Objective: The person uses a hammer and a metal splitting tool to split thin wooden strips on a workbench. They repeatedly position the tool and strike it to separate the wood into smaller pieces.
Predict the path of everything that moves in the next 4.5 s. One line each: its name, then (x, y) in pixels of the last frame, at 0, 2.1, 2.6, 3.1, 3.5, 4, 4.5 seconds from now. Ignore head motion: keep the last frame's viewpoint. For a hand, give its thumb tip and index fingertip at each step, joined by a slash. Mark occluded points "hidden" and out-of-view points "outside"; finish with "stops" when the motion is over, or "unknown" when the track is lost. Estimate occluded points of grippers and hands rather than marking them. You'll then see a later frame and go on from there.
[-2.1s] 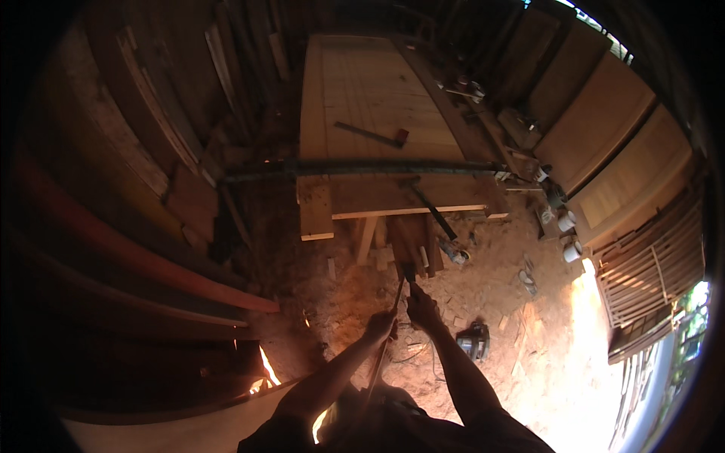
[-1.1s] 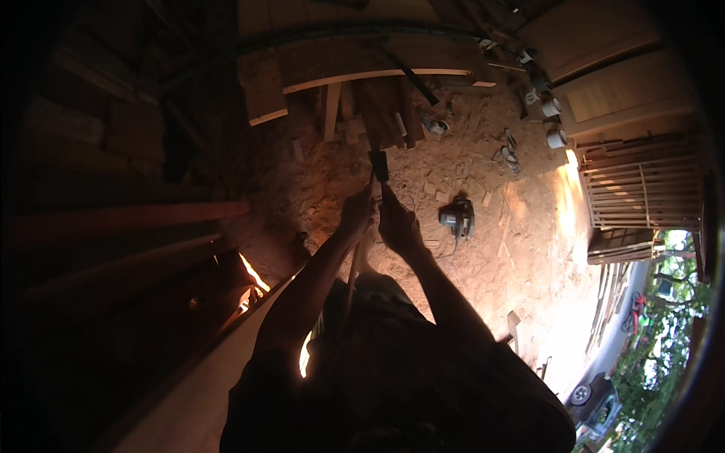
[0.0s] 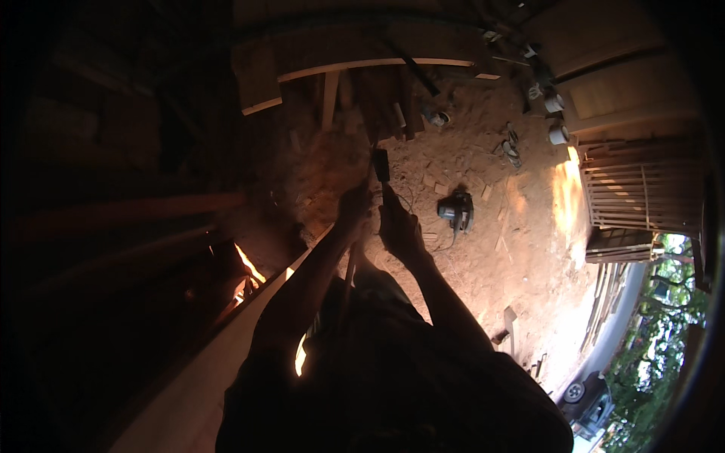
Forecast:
wide-bladed chisel: (385, 181) (380, 181) (385, 159) (382, 172) (382, 164) (385, 158) (386, 151)
left hand: (363, 179)/(367, 199) (367, 191)/(368, 195) (363, 176)/(373, 194) (368, 179)/(371, 194) (366, 193)/(364, 188) (369, 189)/(364, 188) (373, 187)/(368, 189)
right hand: (384, 196)/(387, 174) (380, 196)/(383, 173) (380, 189)/(385, 164) (378, 189)/(386, 161) (380, 190)/(385, 165) (382, 181)/(387, 158) (383, 188)/(387, 159)

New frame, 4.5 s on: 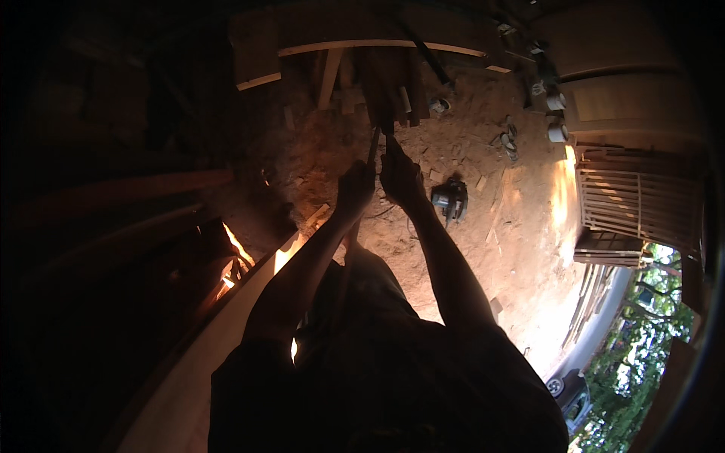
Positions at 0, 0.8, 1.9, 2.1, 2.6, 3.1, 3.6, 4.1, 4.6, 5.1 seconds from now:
thin wooden stick: (358, 221) (354, 228) (353, 235) (354, 228) (353, 228) (355, 228) (353, 226) (355, 228) (356, 226) (350, 224)
wide-bladed chisel: (390, 137) (388, 150) (385, 176) (391, 142) (385, 165) (393, 144) (392, 145) (387, 168) (394, 146) (395, 146)
right hand: (384, 175)/(390, 145) (382, 175)/(390, 151) (381, 199)/(388, 169) (384, 180)/(393, 149) (383, 182)/(390, 156) (384, 179)/(389, 154) (386, 171)/(394, 145) (383, 187)/(390, 158) (385, 181)/(394, 156) (390, 168)/(402, 150)

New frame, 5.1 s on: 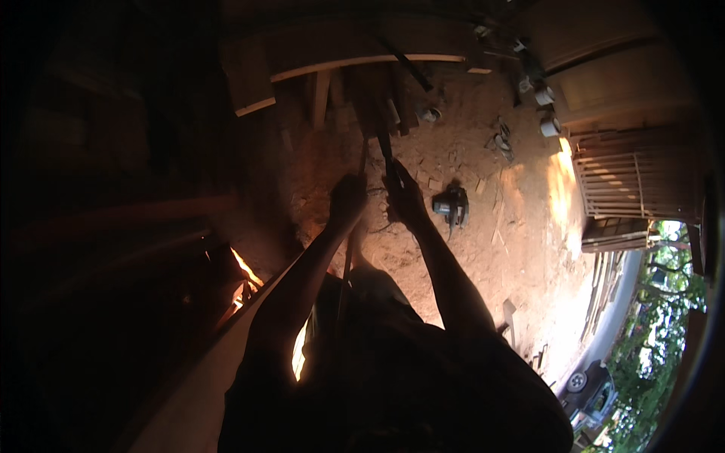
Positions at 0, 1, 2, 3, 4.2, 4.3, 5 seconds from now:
thin wooden stick: (352, 236) (355, 219) (359, 228) (351, 236) (324, 220) (307, 219) (197, 184)
wide-bladed chisel: (387, 156) (389, 168) (381, 154) (374, 155) (385, 143) (396, 127) (394, 118)
left hand: (365, 174)/(360, 177) (359, 155)/(367, 170) (362, 166)/(367, 176) (361, 178)/(359, 175) (332, 186)/(328, 183) (306, 192)/(302, 186) (239, 228)/(249, 225)
right hand: (385, 178)/(395, 159) (389, 205)/(395, 178) (386, 184)/(383, 163) (379, 190)/(381, 167) (387, 169)/(393, 151) (388, 152)/(398, 135) (401, 114)/(408, 97)

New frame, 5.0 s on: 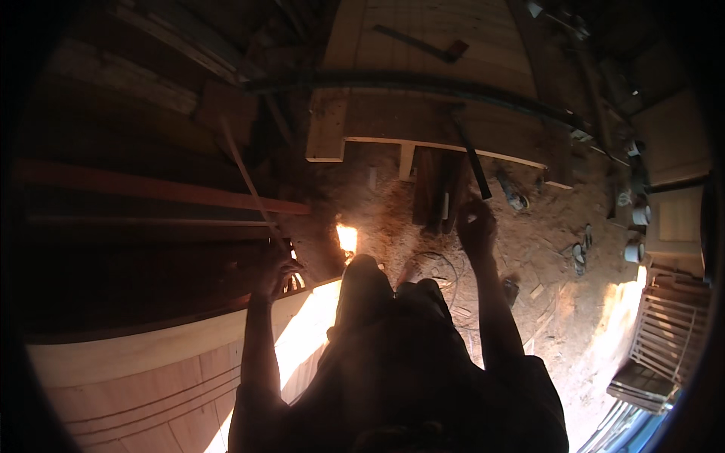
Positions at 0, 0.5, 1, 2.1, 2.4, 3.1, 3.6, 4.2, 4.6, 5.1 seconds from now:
thin wooden stick: (261, 204) (226, 82) (267, 40) (312, 17) (316, 15) (324, 18) (324, 22) (310, 17) (307, 19) (308, 24)
hammer: (470, 149) (465, 140) (482, 235) outside outside outside outside outside outside (508, 190)
left hand: (278, 250)/(288, 251) (275, 108)/(280, 109) (311, 67)/(313, 66) (333, 58)/(338, 59) (334, 61)/(338, 63) (335, 65)/(341, 65) (336, 69)/(340, 70) (331, 46)/(337, 46) (329, 46)/(335, 46) (329, 119)/(334, 125)
right hand: (454, 209)/(469, 193) (465, 168)/(475, 173) (459, 259)/(462, 267) (505, 46)/(509, 30) unknown

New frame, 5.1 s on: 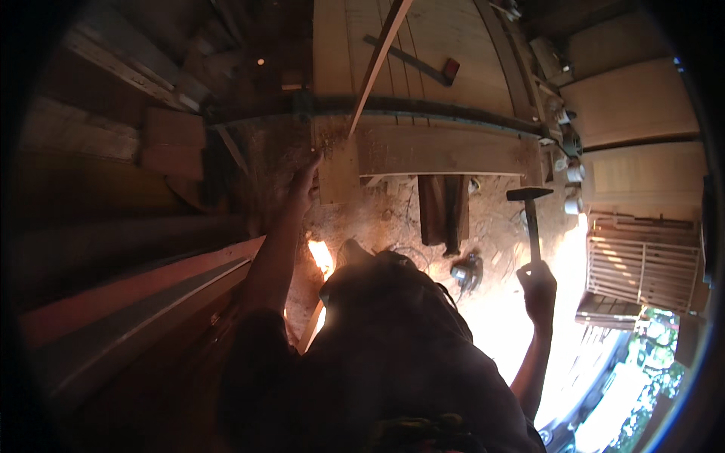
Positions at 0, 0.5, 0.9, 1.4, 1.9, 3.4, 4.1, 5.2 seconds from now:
thin wooden stick: (376, 62) (376, 62) (376, 62) (376, 62) (384, 47) (382, 55) (349, 65) (373, 51)
hammer: (532, 226) (504, 267) (517, 227) (598, 35) outside (584, 151) (477, 307) (585, 54)
left hand: (321, 148)/(319, 151) (323, 147)/(334, 148) (322, 140)/(333, 144) (336, 124)/(320, 115) (378, 70)/(378, 63) (354, 91)/(352, 84) (321, 146)/(334, 152) (380, 80)/(375, 67)
right hand: (521, 270)/(525, 270) (485, 308)/(491, 305) (504, 261)/(512, 268) (596, 87)/(602, 69) (578, 71)/(579, 53) (569, 204)/(575, 204) (458, 329)/(460, 334) (573, 127)/(579, 109)

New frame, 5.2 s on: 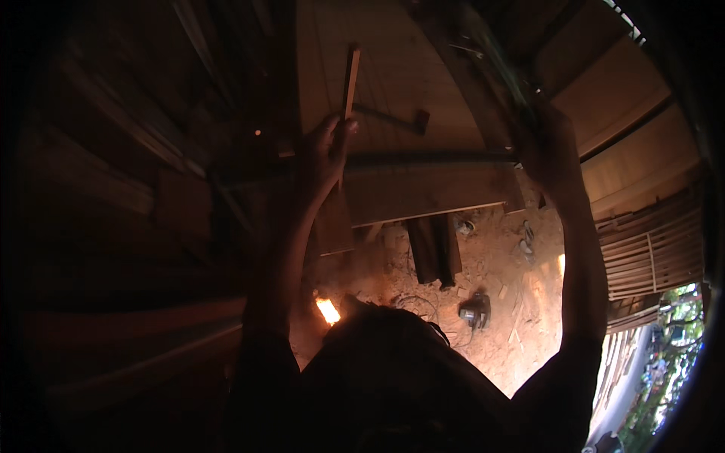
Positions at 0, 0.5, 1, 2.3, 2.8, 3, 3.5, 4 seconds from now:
thin wooden stick: (348, 111) (348, 110) (348, 109) (343, 135) stops
hammer: (498, 62) (462, 50) (421, 41) (491, 308) (470, 294) (464, 293) (465, 294) (500, 209)
left hand: (351, 134)/(346, 124) (347, 125)/(349, 122) (347, 122)/(348, 119) (315, 200)/(329, 200) (315, 205)/(326, 206) (317, 205)/(328, 207) (315, 202)/(326, 202) (312, 199)/(308, 196)
right hand: (505, 128)/(509, 111) (530, 66)/(533, 48) (485, 81)/(486, 70) (477, 337)/(483, 344) (461, 326)/(469, 330) (456, 325)/(464, 328) (454, 325)/(462, 330) (488, 246)/(496, 249)

